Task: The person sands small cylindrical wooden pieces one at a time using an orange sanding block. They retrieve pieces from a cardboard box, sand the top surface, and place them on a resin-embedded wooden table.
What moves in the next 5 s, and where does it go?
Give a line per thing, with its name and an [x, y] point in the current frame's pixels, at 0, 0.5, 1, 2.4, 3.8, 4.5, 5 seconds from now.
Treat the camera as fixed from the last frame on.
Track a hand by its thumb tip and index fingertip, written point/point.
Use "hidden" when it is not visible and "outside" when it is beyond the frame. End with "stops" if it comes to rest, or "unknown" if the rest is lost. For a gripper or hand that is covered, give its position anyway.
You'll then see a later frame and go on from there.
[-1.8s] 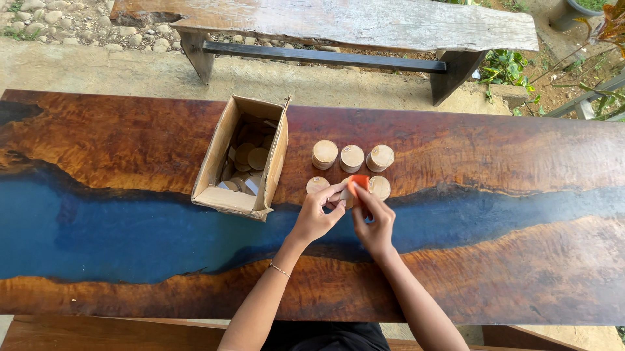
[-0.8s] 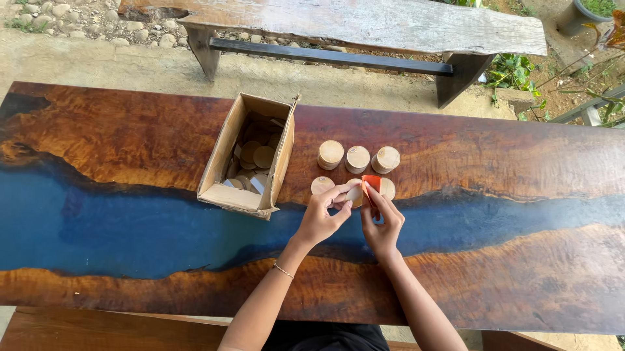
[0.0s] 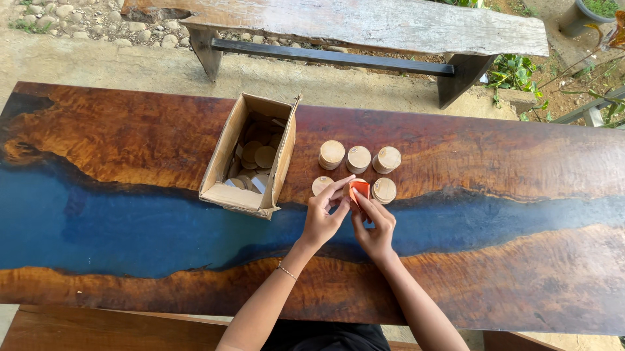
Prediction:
folded orange sandpaper: [359, 190] [360, 190] [358, 191] [370, 184] [367, 186] [369, 185] [376, 183]
left hand: [352, 195]/[355, 173] [356, 198]/[359, 180] [354, 200]/[359, 182] [352, 201]/[358, 188] stops
right hand: [355, 204]/[353, 192] [357, 204]/[354, 192] [356, 205]/[353, 194] [369, 199]/[365, 187] [366, 200]/[362, 189] [367, 200]/[365, 189] [371, 197]/[369, 185]

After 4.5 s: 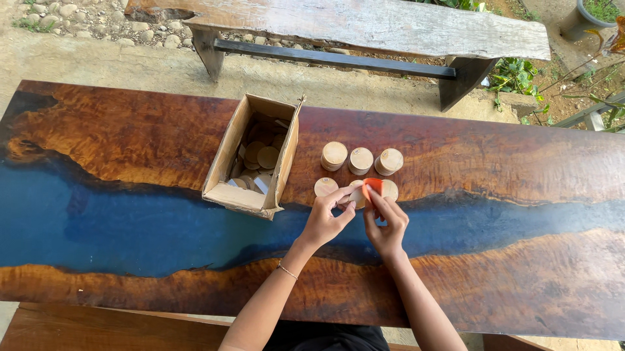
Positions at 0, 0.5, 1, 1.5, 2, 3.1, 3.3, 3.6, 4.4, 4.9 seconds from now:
folded orange sandpaper: [372, 186] [379, 185] [417, 177] [438, 175] [451, 175] [425, 172] stops
round wooden disc: [358, 197] [360, 196] [345, 188] [344, 178] hidden [385, 196] stops
left hand: [356, 202]/[360, 188] [355, 205]/[361, 190] [341, 195]/[349, 179] [340, 184]/[339, 171] [387, 183]/[385, 181] [395, 243]/[405, 231] [399, 247]/[408, 232] [402, 246]/[411, 230] [254, 157]/[256, 153] [248, 149]/[251, 152]
right hand: [370, 201]/[368, 190] [374, 198]/[372, 186] [405, 189]/[410, 175] [424, 186]/[434, 174] [437, 183]/[447, 174] [414, 182]/[421, 172] stops

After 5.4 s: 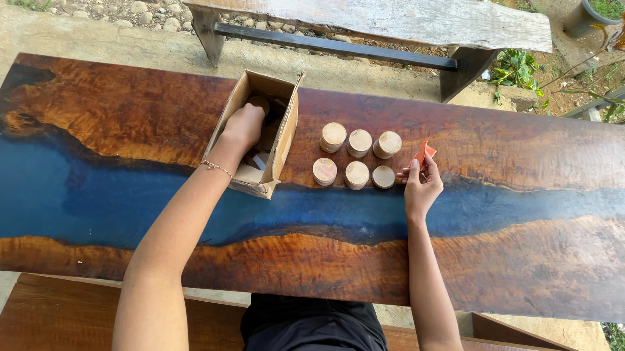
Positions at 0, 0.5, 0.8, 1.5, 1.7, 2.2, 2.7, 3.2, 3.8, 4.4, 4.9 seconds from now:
folded orange sandpaper: [426, 152] [425, 153] [425, 152] [427, 151] [427, 151] [412, 168] [371, 159] [376, 156] [382, 156] [367, 160] [373, 158]
wooden disc with white strip: [258, 105] [259, 121] [253, 114] [268, 105] [275, 108] [356, 152] [354, 166] [359, 168] [362, 176] [356, 168] [361, 172]
left hand: [251, 124]/[254, 128] [251, 120]/[253, 120] [240, 115]/[243, 112] [260, 118]/[262, 118] [266, 118]/[264, 123] [347, 165]/[346, 159] [350, 174]/[354, 162] [352, 176]/[365, 165] [351, 181]/[361, 182] [355, 173]/[368, 163] [353, 181]/[365, 177]
right hand: [416, 161]/[423, 151] [415, 160]/[421, 151] [416, 160]/[422, 150] [417, 159]/[423, 149] [417, 159]/[423, 149] [398, 175]/[409, 166] [368, 173]/[363, 160] [372, 170]/[369, 153] [379, 170]/[376, 155] [364, 175]/[361, 161] [370, 171]/[367, 157]

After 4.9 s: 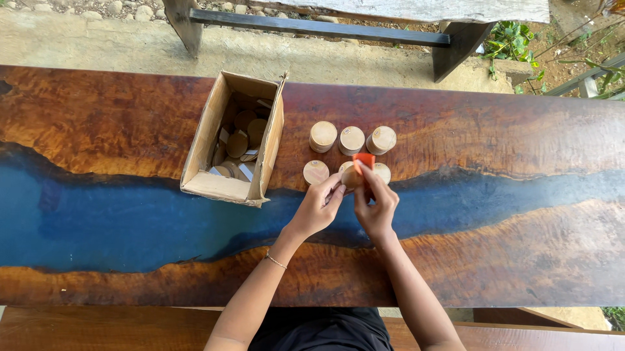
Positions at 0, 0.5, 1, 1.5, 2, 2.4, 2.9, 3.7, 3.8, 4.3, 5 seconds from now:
folded orange sandpaper: [363, 162] [360, 165] [346, 171] [345, 171] [347, 171] [359, 165] [364, 166] [402, 159] stops
wooden disc with white strip: [352, 175] [349, 176] [341, 179] [339, 178] [340, 178] [347, 174] [347, 173] [326, 132] [327, 130] [323, 135] [324, 135]
left hand: [343, 186]/[356, 180] [347, 180]/[363, 172] [341, 185]/[356, 178] [339, 183]/[353, 177] [340, 184]/[353, 177] [341, 179]/[355, 168] [338, 180]/[349, 170] [326, 133]/[323, 119] [324, 130]/[321, 115] [322, 138]/[313, 124] [242, 137]/[252, 135]
right hand: [361, 176]/[357, 162] [358, 179]/[353, 167] [347, 185]/[341, 173] [345, 185]/[338, 173] [345, 185]/[339, 171] [357, 182]/[353, 167] [360, 181]/[360, 165] [393, 173]/[399, 159] stops

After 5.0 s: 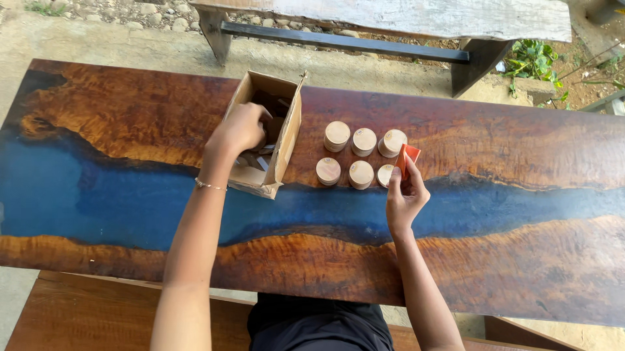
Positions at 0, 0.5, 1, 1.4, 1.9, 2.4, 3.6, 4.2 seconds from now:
folded orange sandpaper: [409, 157] [403, 156] [402, 156] [402, 156] [408, 155] [370, 158] [355, 167] [370, 160]
round wooden disc: hidden hidden [264, 120] [284, 123] [367, 157] [359, 167] [350, 175] [357, 171]
left hand: [262, 128]/[271, 128] [251, 136]/[253, 141] [261, 124]/[256, 124] [295, 141]/[287, 115] [367, 172]/[365, 145] [361, 180]/[363, 162] [356, 183]/[363, 171] [357, 183]/[363, 165]
right hand: [398, 170]/[406, 157] [393, 170]/[400, 157] [394, 169]/[400, 155] [393, 169]/[400, 156] [399, 167]/[405, 154] [369, 173]/[363, 160] [360, 181]/[352, 169] [370, 175]/[363, 161]

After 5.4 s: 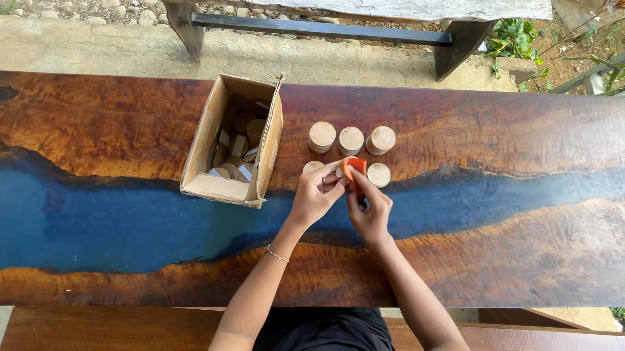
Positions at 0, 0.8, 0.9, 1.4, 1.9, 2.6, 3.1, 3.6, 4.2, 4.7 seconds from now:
folded orange sandpaper: [355, 167] [371, 165] [375, 164] [371, 163] [363, 163] [351, 169] [356, 166] [357, 166] [362, 164] [362, 165]
left hand: [346, 180]/[349, 158] [343, 182]/[329, 144] [344, 182]/[330, 143] [353, 184]/[354, 171] [349, 184]/[350, 166] [344, 182]/[351, 159] [347, 180]/[350, 162] stops
right hand: [354, 184]/[350, 169] [365, 177]/[364, 163] [367, 176]/[369, 161] [368, 178]/[366, 163] [362, 179]/[358, 166] [352, 184]/[344, 171] [355, 182]/[350, 167] [358, 182]/[350, 169] [361, 179]/[355, 165] [362, 180]/[357, 167]

